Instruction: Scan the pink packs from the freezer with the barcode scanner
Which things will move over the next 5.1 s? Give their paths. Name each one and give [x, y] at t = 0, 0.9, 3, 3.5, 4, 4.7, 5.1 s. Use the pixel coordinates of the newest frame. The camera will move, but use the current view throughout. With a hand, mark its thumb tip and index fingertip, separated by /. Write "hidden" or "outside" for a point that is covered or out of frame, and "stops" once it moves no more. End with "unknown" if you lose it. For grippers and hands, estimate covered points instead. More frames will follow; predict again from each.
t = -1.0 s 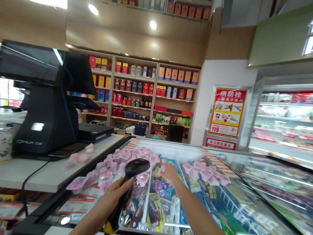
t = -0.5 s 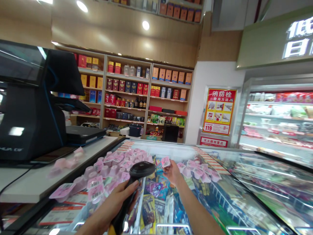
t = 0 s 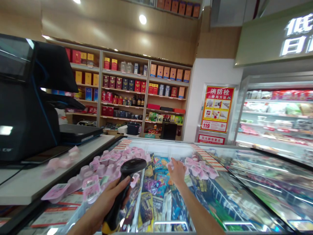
black and yellow barcode scanner: [124, 183] [109, 190] [125, 183] [119, 181] [108, 185] [114, 185] [127, 185]
small pink pack: hidden hidden [153, 162] [165, 165] [175, 164] [173, 167] [173, 167]
small pink pack: hidden hidden hidden hidden hidden [149, 166] [155, 162]
left hand: [132, 177]/[131, 189] [118, 183]/[116, 194] [133, 175]/[130, 188] [128, 173]/[126, 187] [118, 176]/[115, 190] [123, 177]/[120, 190] [135, 178]/[132, 191]
right hand: [170, 165]/[172, 159] [140, 179]/[144, 163] [157, 162]/[156, 164] [170, 165]/[169, 168] [175, 164]/[176, 160] [152, 162]/[151, 164] [160, 158]/[158, 161]

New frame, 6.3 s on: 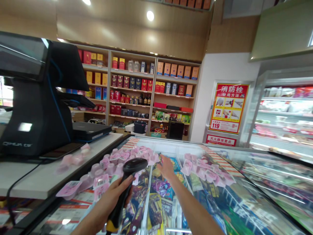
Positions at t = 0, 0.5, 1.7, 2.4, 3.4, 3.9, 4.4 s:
black and yellow barcode scanner: [126, 182] [129, 184] [132, 178] [137, 184] [137, 182] [166, 174] hidden
small pink pack: hidden [155, 158] [155, 158] [166, 159] [190, 164] hidden hidden
small pink pack: hidden hidden hidden hidden hidden [134, 179] [138, 169]
left hand: [134, 176]/[133, 188] [138, 177]/[136, 191] [138, 173]/[138, 184] [145, 177]/[144, 192] [146, 175]/[143, 189] [170, 169]/[169, 164] [142, 168]/[136, 167]
right hand: [160, 164]/[160, 156] [162, 164]/[162, 158] [165, 159]/[164, 152] [169, 156]/[167, 155] [187, 166]/[184, 163] [169, 166]/[163, 167] unknown

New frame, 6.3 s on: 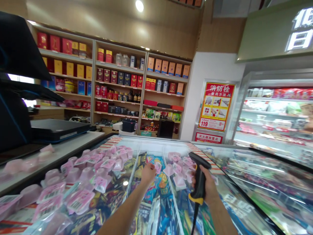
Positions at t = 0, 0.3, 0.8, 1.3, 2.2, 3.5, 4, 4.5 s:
black and yellow barcode scanner: [200, 174] [202, 174] [184, 183] [165, 199] [193, 175] [169, 191] [181, 180] [191, 175]
small pink pack: [154, 168] [163, 168] [161, 171] hidden hidden hidden hidden hidden
small pink pack: [101, 184] [101, 184] [104, 183] [127, 170] [168, 174] hidden [169, 175] [169, 175]
right hand: [199, 167]/[194, 168] [201, 166]/[197, 168] [182, 173]/[177, 174] [162, 188]/[156, 196] [192, 166]/[188, 168] [167, 180]/[159, 184] [179, 170]/[175, 174] [190, 166]/[188, 169]

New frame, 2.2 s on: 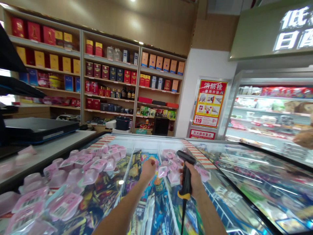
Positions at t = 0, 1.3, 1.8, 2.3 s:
black and yellow barcode scanner: [187, 171] [163, 188] [175, 177] [185, 171]
left hand: [157, 164]/[155, 162] [130, 158]/[131, 158] [132, 158]/[131, 156] unknown
right hand: [186, 162]/[183, 165] [162, 178]/[153, 183] [174, 167]/[169, 172] [185, 163]/[182, 165]

